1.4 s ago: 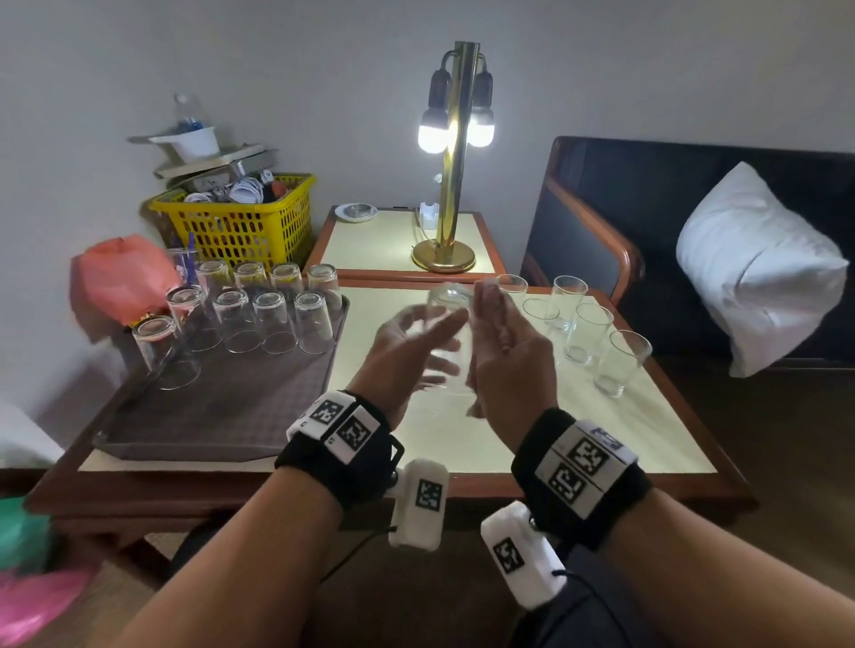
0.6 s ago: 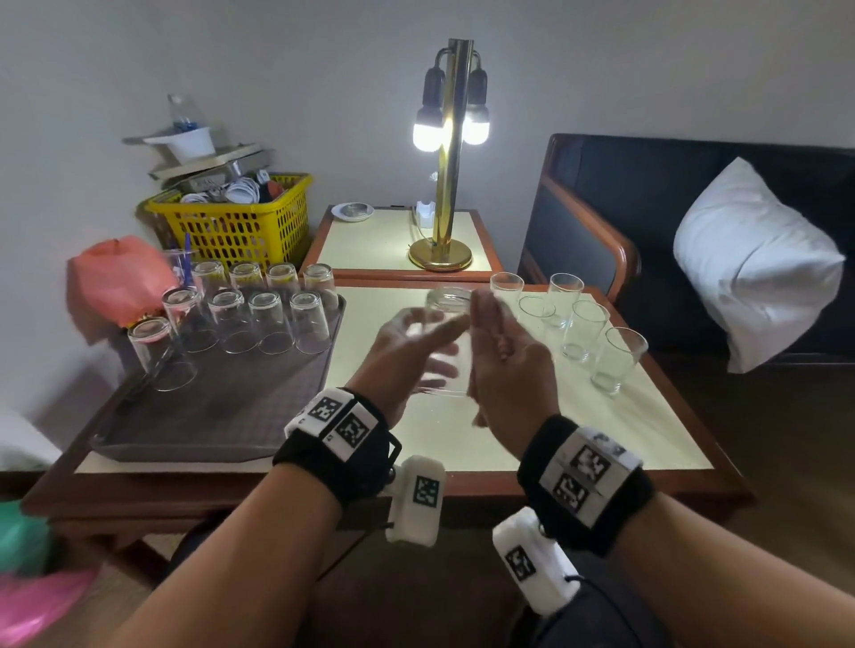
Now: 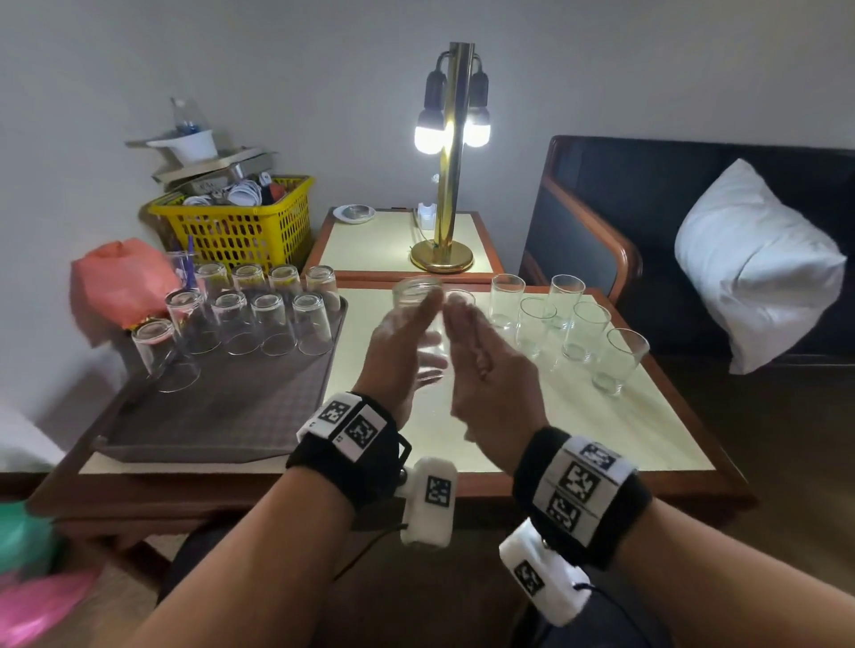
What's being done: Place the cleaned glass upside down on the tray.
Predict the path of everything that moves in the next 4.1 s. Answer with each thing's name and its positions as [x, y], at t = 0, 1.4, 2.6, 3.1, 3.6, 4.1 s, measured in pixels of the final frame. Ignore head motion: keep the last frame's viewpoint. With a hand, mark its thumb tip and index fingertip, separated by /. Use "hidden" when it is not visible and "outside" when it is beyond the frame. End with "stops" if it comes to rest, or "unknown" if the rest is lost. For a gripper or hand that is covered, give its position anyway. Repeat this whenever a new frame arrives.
clear drinking glass: [419, 329] [436, 381] [423, 389] [447, 397] stops
small pink cloth: [456, 334] [438, 349] [437, 365] [456, 371] [451, 364] [452, 360]
left hand: [439, 294]/[441, 310] [468, 395]/[419, 336] [460, 399]/[410, 348] [480, 410]/[434, 352] stops
right hand: [453, 333]/[465, 293] [448, 359]/[425, 339] [452, 367]/[426, 351] [468, 379]/[442, 358] [463, 370]/[436, 352] [464, 363]/[435, 349]

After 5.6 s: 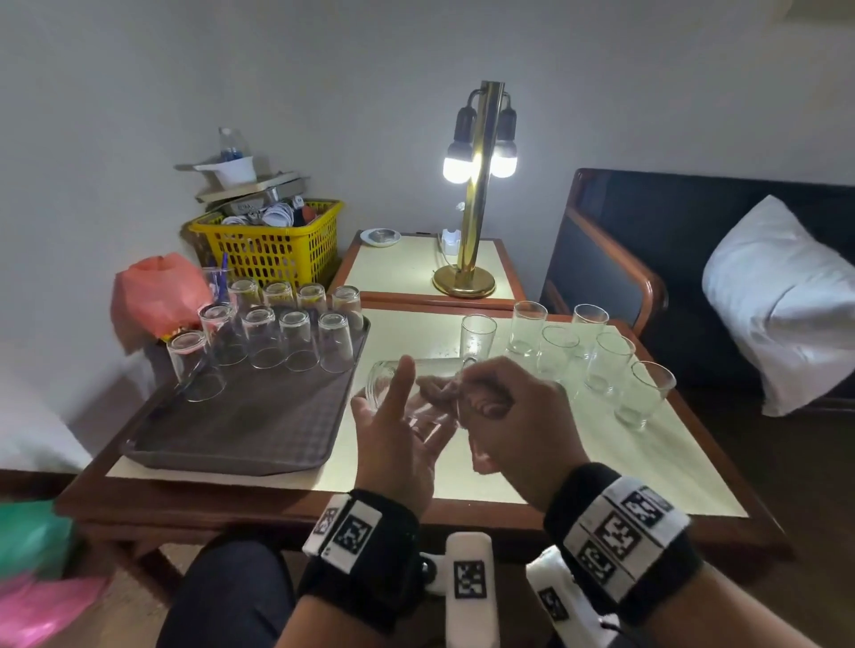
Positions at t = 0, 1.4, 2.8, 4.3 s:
clear drinking glass: [417, 389] [456, 401] [455, 405] [451, 411]
small pink cloth: [448, 394] [460, 410] [460, 408] [452, 417]
left hand: [413, 356]/[387, 369] [456, 363]/[423, 365] [462, 369]/[422, 375] [457, 374]/[417, 375]
right hand: [450, 395]/[462, 382] [471, 447]/[416, 389] [473, 452]/[419, 419] [460, 461]/[407, 412]

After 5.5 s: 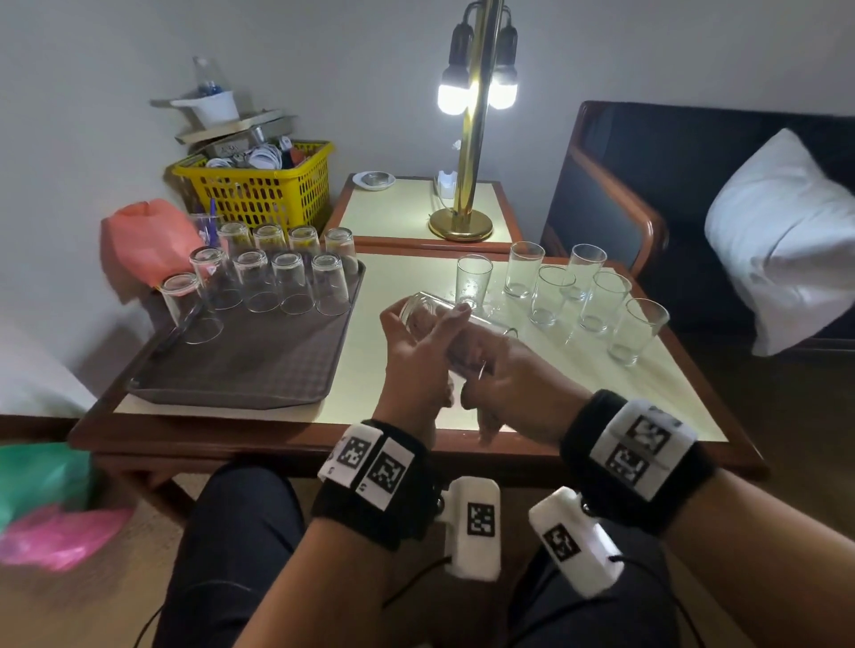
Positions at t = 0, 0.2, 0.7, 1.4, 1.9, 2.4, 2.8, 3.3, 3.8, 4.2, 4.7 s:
clear drinking glass: [458, 334] [453, 334] [452, 334] [454, 321] [448, 296] [460, 320] [454, 303] [449, 307] [444, 311] [446, 317] [450, 302]
small pink cloth: [458, 341] [461, 339] [460, 340] [468, 328] [464, 302] [475, 328] [473, 312] [469, 318] [465, 323] [464, 328] [468, 311]
left hand: [473, 301]/[432, 300] [464, 296]/[417, 294] [463, 306]/[423, 311] [467, 291]/[428, 275] [457, 270]/[425, 254] [477, 294]/[434, 276] [468, 277]/[424, 261] [461, 288]/[422, 264] [473, 285]/[416, 266] [448, 297]/[420, 277] [453, 276]/[423, 253]
right hand: [459, 401]/[422, 346] [468, 385]/[419, 340] [465, 384]/[412, 336] [452, 392]/[424, 330] [452, 367]/[423, 305] [456, 387]/[426, 319] [454, 375]/[422, 313] [446, 377]/[421, 335] [439, 385]/[412, 333] [439, 387]/[414, 332] [447, 377]/[410, 309]

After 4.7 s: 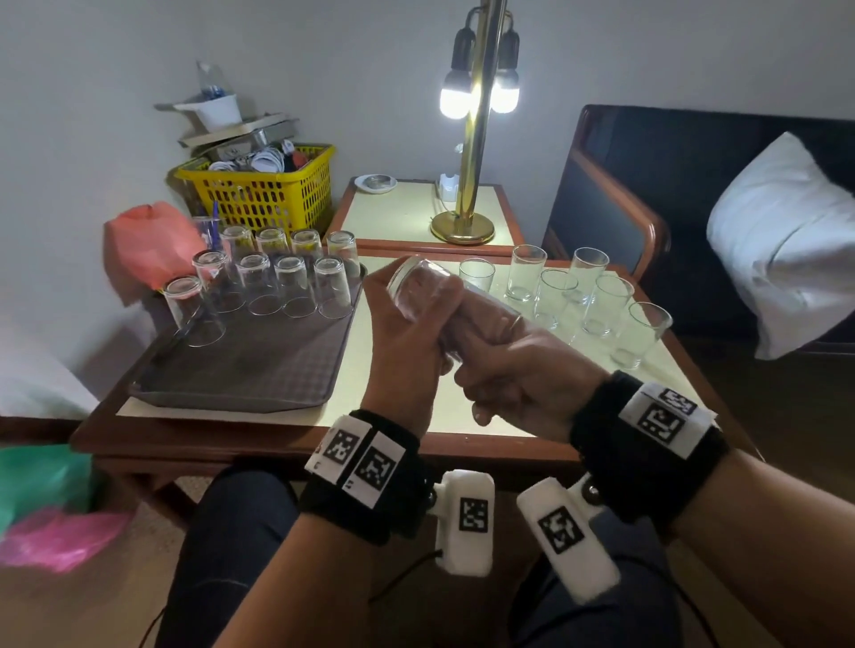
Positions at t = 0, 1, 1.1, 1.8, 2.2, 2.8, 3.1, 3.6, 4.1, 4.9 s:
clear drinking glass: [453, 307] [459, 307] [459, 314] [465, 327] [463, 324] [459, 316] [450, 326] [365, 289] hidden hidden
small pink cloth: [472, 317] [474, 313] [467, 318] [475, 332] [472, 334] [473, 324] [458, 332] [513, 331] hidden hidden
left hand: [456, 282]/[427, 259] [461, 283]/[432, 273] [455, 278]/[421, 278] [468, 290]/[443, 288] [474, 283]/[434, 278] [458, 285]/[434, 273] [451, 286]/[421, 288] [346, 247]/[331, 260] unknown
right hand: [451, 383]/[413, 314] [455, 376]/[424, 320] [470, 366]/[419, 304] [460, 395]/[432, 329] [466, 383]/[420, 315] [451, 375]/[432, 339] [455, 385]/[406, 312] [500, 347]/[493, 317] unknown

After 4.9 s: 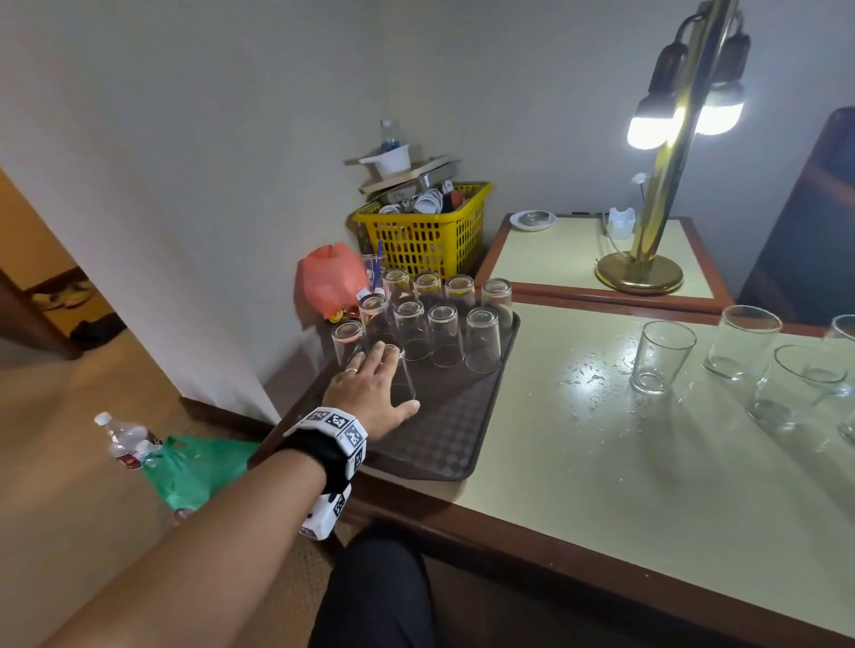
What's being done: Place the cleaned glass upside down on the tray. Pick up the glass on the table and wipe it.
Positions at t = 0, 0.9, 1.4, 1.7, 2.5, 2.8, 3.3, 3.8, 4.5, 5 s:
clear drinking glass: [660, 358] [660, 358] [660, 358] [683, 354] [721, 511] [664, 480] [649, 451] [650, 414] [671, 445] [666, 442]
small pink cloth: hidden hidden hidden outside [776, 451] [736, 467] [703, 486] [696, 482] [716, 468] [709, 457]

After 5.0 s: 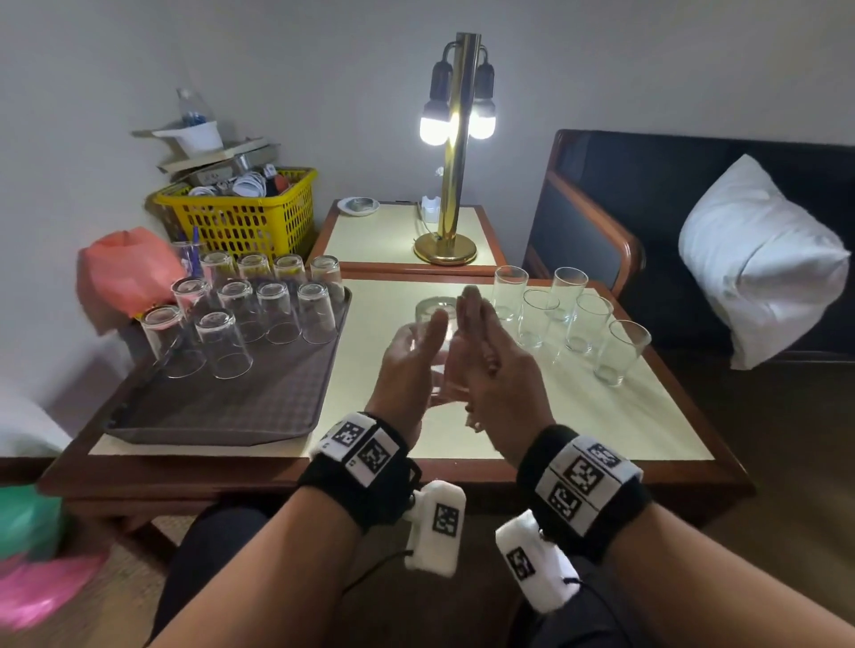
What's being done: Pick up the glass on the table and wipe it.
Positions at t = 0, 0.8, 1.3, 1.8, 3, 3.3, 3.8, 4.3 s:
clear drinking glass: [438, 347] [430, 340] [446, 340] [454, 344] [432, 326] [438, 334] [428, 324] [420, 320]
small pink cloth: [462, 351] [469, 348] [482, 329] [491, 332] [472, 337] [474, 332] [465, 334] [458, 336]
left hand: [439, 307]/[447, 321] [445, 305]/[447, 319] [450, 306]/[449, 316] [455, 304]/[454, 325] [434, 285]/[448, 312] [430, 293]/[455, 314] [424, 287]/[449, 308] [427, 283]/[444, 305]
right hand: [448, 341]/[470, 293] [452, 360]/[479, 299] [457, 338]/[484, 282] [468, 335]/[491, 282] [456, 339]/[473, 292] [458, 334]/[473, 281] [451, 341]/[467, 289] [440, 352]/[461, 293]

